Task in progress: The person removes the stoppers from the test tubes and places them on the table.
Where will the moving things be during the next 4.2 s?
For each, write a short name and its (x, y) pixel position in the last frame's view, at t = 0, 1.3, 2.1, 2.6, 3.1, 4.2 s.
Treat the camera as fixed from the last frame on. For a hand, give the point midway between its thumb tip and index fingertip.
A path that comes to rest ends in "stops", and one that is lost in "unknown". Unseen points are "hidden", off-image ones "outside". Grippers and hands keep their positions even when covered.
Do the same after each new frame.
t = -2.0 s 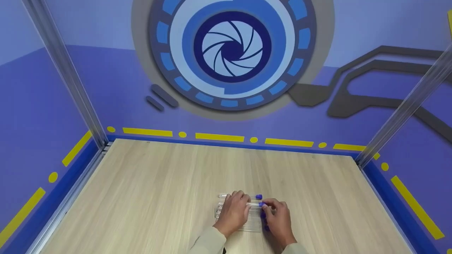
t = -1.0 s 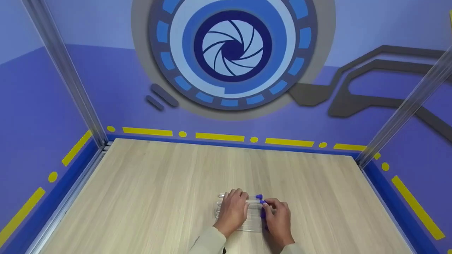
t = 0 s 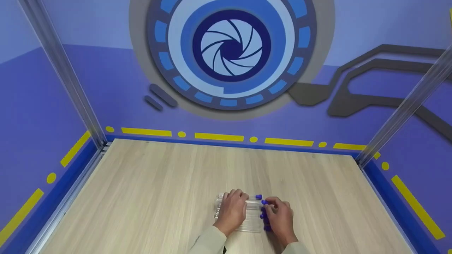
right hand: (268, 204) (269, 207) (267, 202) (264, 200) (262, 200) (260, 198)

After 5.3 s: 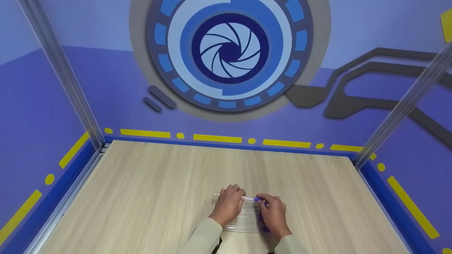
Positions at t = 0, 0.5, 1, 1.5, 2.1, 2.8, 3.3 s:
right hand: (260, 200) (263, 201) (263, 201) (263, 201) (265, 202) (267, 204) (271, 206)

